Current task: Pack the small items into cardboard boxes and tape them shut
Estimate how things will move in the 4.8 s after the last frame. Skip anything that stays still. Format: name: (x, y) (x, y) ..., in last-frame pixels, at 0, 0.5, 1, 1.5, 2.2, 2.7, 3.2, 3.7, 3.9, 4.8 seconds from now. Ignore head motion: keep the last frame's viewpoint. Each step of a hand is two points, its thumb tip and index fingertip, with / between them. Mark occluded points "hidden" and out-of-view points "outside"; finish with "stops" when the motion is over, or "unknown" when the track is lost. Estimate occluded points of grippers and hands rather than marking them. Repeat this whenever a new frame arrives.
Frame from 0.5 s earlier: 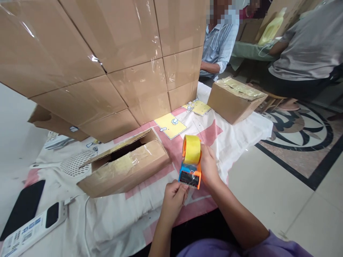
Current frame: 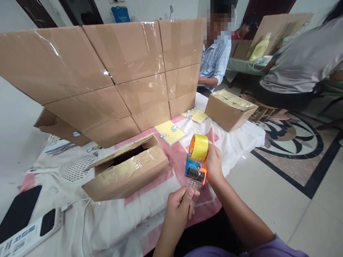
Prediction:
orange and blue tape dispenser with yellow roll: (197, 160) (204, 154) (193, 140) stops
small cardboard box with taped flaps: (128, 170) (128, 170) (128, 170) (128, 170) (133, 166) (130, 166) (131, 167) (128, 167) (128, 167) (120, 172)
strip of clear tape: (192, 194) hidden hidden hidden (81, 221) (91, 182) (93, 177) (93, 177) (93, 177) hidden
small blue and white label sticker: hidden hidden hidden hidden hidden hidden hidden (173, 128) (171, 130) (159, 142)
left hand: (192, 188)/(201, 197) (160, 196)/(165, 192) (157, 193)/(157, 180) (156, 200)/(152, 186) (120, 184)/(120, 169) (125, 186)/(121, 178) (124, 185)/(121, 181) (118, 187)/(113, 182) (119, 188)/(113, 182) (129, 188)/(127, 182)
right hand: (206, 142)/(202, 150) (213, 137)/(205, 143) (196, 140)/(201, 135) (167, 188)/(163, 195) (79, 197)/(81, 199) (104, 166)/(103, 168) (114, 151)/(114, 136) (176, 128)/(174, 127) (166, 128)/(167, 126) (167, 140)/(163, 141)

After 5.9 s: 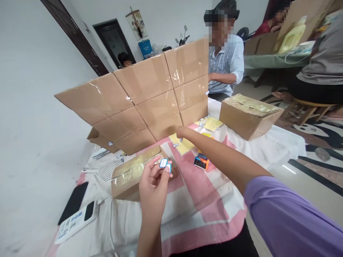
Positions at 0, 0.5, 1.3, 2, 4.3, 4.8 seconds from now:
small cardboard box with taped flaps: (133, 177) (133, 177) (133, 177) (133, 177) (139, 182) (191, 139)
small blue and white label sticker: (166, 166) (154, 178) (189, 170) (187, 170) hidden hidden
left hand: (169, 166)/(161, 158) (156, 181)/(147, 168) (184, 134)/(183, 130) unknown
right hand: (173, 138)/(176, 135) (155, 176)/(157, 176) (191, 167)/(195, 176) (189, 169)/(194, 177) (155, 217)/(165, 166) unknown

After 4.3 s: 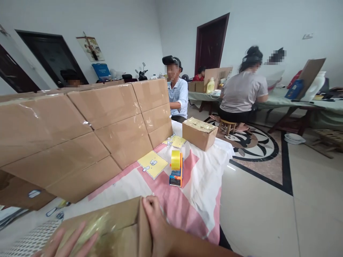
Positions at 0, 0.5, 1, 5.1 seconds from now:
small cardboard box with taped flaps: (102, 234) (165, 156) (189, 126) (189, 128)
small cardboard box with open flaps: (24, 194) (24, 194) (24, 194) (102, 215)

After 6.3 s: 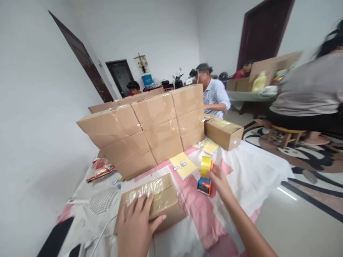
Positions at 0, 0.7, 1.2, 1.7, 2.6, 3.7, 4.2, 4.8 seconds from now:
orange and blue tape dispenser with yellow roll: (206, 175) (203, 213) (218, 194) (214, 194) (234, 212) outside (245, 254) (233, 238)
small cardboard box with open flaps: (150, 206) (153, 218) stops
left hand: (162, 213)/(155, 195) (199, 221)/(206, 228) unknown
right hand: (208, 170)/(211, 168) (211, 199)/(198, 201) (225, 169)/(215, 179) (217, 170)/(212, 180) (236, 186)/(232, 198) unknown

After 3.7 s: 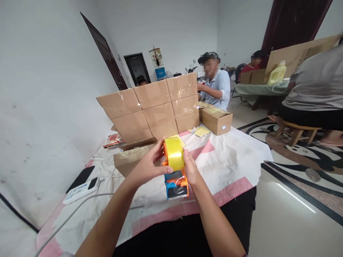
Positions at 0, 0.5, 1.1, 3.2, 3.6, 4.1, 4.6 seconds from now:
orange and blue tape dispenser with yellow roll: (175, 168) (174, 163) (175, 162) (164, 172) (164, 173) (163, 174) hidden
left hand: (174, 168)/(167, 137) (168, 203)/(168, 202) (170, 204)/(169, 210) (159, 208)/(160, 208) (158, 208)/(156, 220) (159, 207)/(149, 227) (157, 207)/(150, 227)

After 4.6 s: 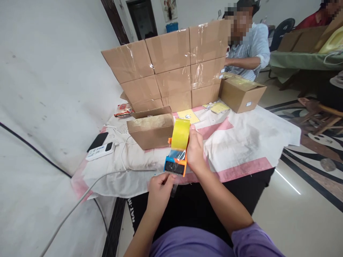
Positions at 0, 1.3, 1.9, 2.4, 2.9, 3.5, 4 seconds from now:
orange and blue tape dispenser with yellow roll: hidden (180, 146) (176, 153) (174, 153) (176, 154) (174, 154) (170, 158)
left hand: (174, 173)/(167, 187) (173, 176)/(173, 184) (160, 188)/(157, 185) (175, 185)/(176, 190) (175, 183)/(178, 190) (173, 184)/(172, 199) (174, 183)/(172, 198)

